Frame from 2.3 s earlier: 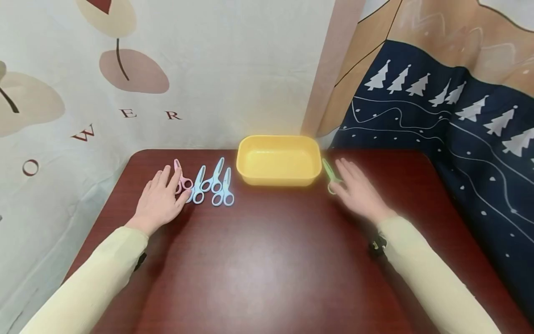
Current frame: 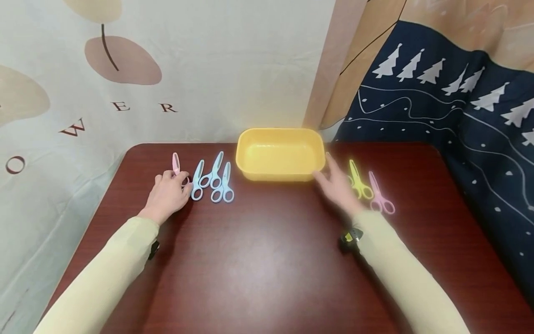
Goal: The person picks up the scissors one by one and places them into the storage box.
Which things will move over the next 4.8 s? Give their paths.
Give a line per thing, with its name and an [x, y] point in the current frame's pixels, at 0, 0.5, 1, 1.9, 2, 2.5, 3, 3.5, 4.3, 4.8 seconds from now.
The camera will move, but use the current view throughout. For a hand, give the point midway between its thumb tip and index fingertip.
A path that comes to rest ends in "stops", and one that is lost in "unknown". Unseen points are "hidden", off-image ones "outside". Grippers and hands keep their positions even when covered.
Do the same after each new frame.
pink scissors: [178, 170] [178, 171] [178, 171] [176, 169] [176, 167] [182, 166] [192, 164] [202, 164] [218, 159] [232, 154]
left hand: [180, 179] [176, 181] [176, 181] [172, 181] [172, 179] [179, 179] [187, 177] [197, 177] [213, 171] [226, 165]

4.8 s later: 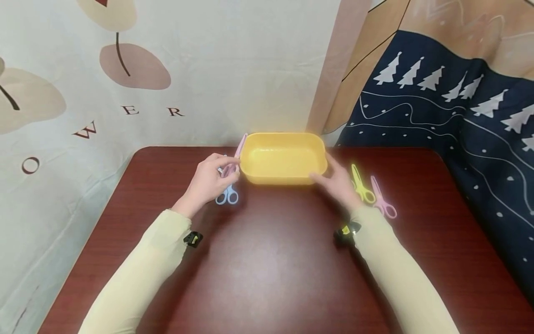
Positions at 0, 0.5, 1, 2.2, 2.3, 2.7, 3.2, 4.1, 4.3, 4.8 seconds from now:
pink scissors: [236, 157] [246, 153] [256, 150] [278, 138] [279, 138] [287, 137] [293, 141] [291, 161] [292, 164] [295, 170]
left hand: [231, 167] [240, 161] [248, 158] [270, 148] [272, 147] [278, 146] [283, 149] [285, 162] [285, 165] [285, 169]

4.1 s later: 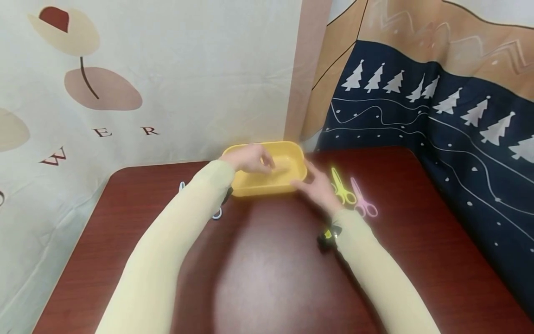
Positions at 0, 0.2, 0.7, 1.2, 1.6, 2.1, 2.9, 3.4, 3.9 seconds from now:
left hand: [264, 171] [265, 174] [265, 178] [264, 178] [261, 175] [249, 179] [217, 181] [197, 187] [185, 199]

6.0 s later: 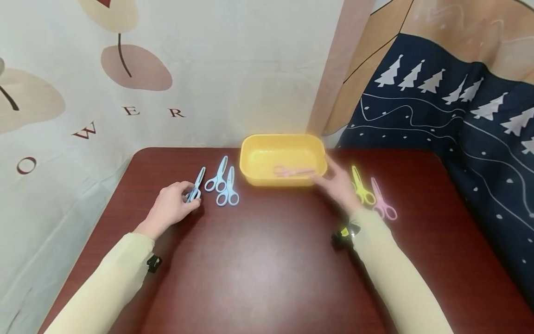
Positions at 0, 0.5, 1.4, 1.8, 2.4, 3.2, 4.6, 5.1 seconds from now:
light blue scissors: [196, 186] [192, 180] [190, 182] [188, 181] [191, 179] [195, 174] [217, 157] [226, 152]
left hand: [187, 195] [179, 187] [173, 188] [171, 185] [171, 178] [172, 171] [195, 150] [205, 144]

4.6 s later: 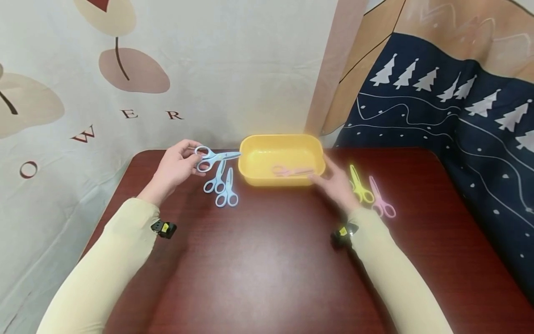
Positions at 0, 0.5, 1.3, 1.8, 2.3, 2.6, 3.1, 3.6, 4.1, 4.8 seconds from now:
light blue scissors: [215, 158] [224, 153] [234, 150] [237, 149] [245, 148] [251, 147] [259, 144] [268, 143] [274, 142] [285, 141]
left hand: [194, 151] [203, 146] [214, 142] [217, 142] [225, 141] [231, 139] [239, 135] [249, 134] [257, 134] [269, 132]

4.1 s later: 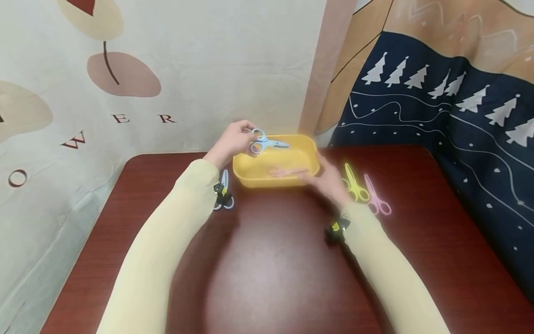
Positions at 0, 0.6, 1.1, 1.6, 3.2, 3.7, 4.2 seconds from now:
light blue scissors: [268, 143] [279, 142] [280, 143] [281, 149] hidden [286, 164] [286, 164]
left hand: [251, 135] [263, 133] [265, 136] [267, 141] unknown

